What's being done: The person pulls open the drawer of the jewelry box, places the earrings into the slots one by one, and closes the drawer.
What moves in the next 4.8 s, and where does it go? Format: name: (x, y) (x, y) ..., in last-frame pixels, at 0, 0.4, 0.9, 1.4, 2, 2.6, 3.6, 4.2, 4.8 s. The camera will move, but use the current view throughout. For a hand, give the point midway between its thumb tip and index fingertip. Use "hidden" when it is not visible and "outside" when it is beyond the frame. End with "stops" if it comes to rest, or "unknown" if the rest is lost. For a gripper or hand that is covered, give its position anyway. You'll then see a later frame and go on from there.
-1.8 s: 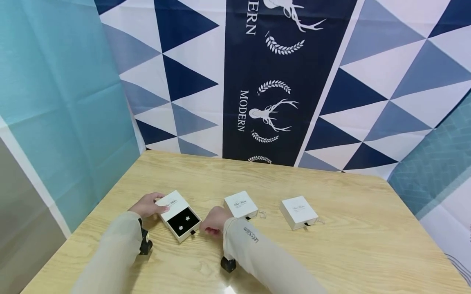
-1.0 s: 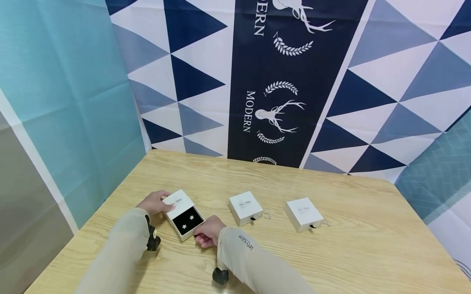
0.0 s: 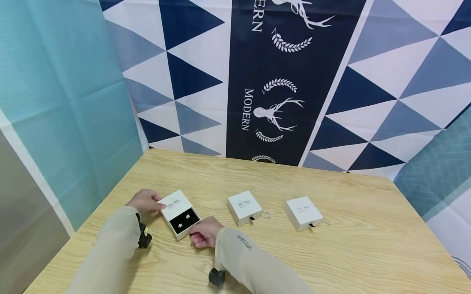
left hand: (171, 206) (171, 207) (171, 207) (171, 207) (170, 207) (171, 207) (169, 207) (211, 185) (241, 199)
right hand: (198, 234) (197, 231) (195, 229) (194, 224) (193, 222) (190, 218) (215, 232) (259, 227) (262, 223)

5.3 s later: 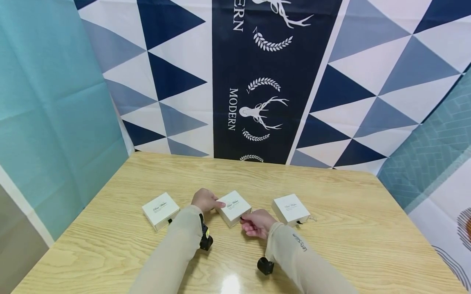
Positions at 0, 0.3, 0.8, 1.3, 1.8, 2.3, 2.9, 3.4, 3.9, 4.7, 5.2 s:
white jewelry box with drawer: (233, 208) (233, 207) (231, 207) (232, 208) (232, 209) (233, 209) (233, 210) (232, 210) (235, 211) (237, 215) (238, 216)
left hand: (229, 205) (228, 204) (227, 202) (227, 202) (227, 202) (227, 202) (227, 203) (230, 200) (242, 203) stops
right hand: (248, 220) (246, 221) (245, 221) (245, 224) (247, 226) (247, 227) (247, 227) (248, 227) (249, 228) (249, 230) (251, 233)

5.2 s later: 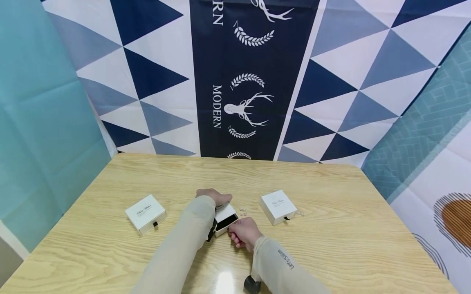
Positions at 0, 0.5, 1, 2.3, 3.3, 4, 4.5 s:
left hand: (229, 201) (230, 202) (230, 202) (209, 204) stops
right hand: (238, 232) (241, 237) (243, 242) (243, 239) (258, 207) (250, 209) (249, 209)

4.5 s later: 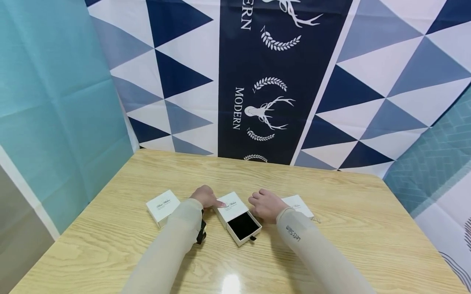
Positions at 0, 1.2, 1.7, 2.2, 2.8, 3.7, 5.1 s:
small silver ring earring: hidden (261, 203) (259, 195) (256, 192) (251, 200) (241, 217) (241, 218)
right hand: (266, 212) (269, 203) (268, 194) (264, 192) (259, 201) (250, 218) (250, 220)

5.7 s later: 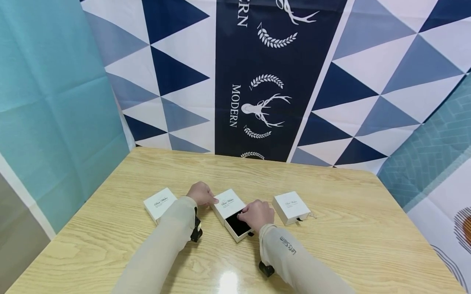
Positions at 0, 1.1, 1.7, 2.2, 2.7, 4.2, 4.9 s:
right hand: (248, 216) (250, 214) (268, 202) (265, 208) (265, 209) (266, 206) (260, 211)

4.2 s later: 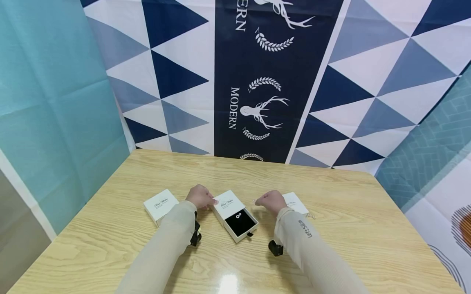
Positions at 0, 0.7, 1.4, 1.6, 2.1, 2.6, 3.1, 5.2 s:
small silver ring earring: (255, 204) (247, 213) (242, 220) stops
right hand: (265, 207) (259, 211) (253, 221) (253, 223) stops

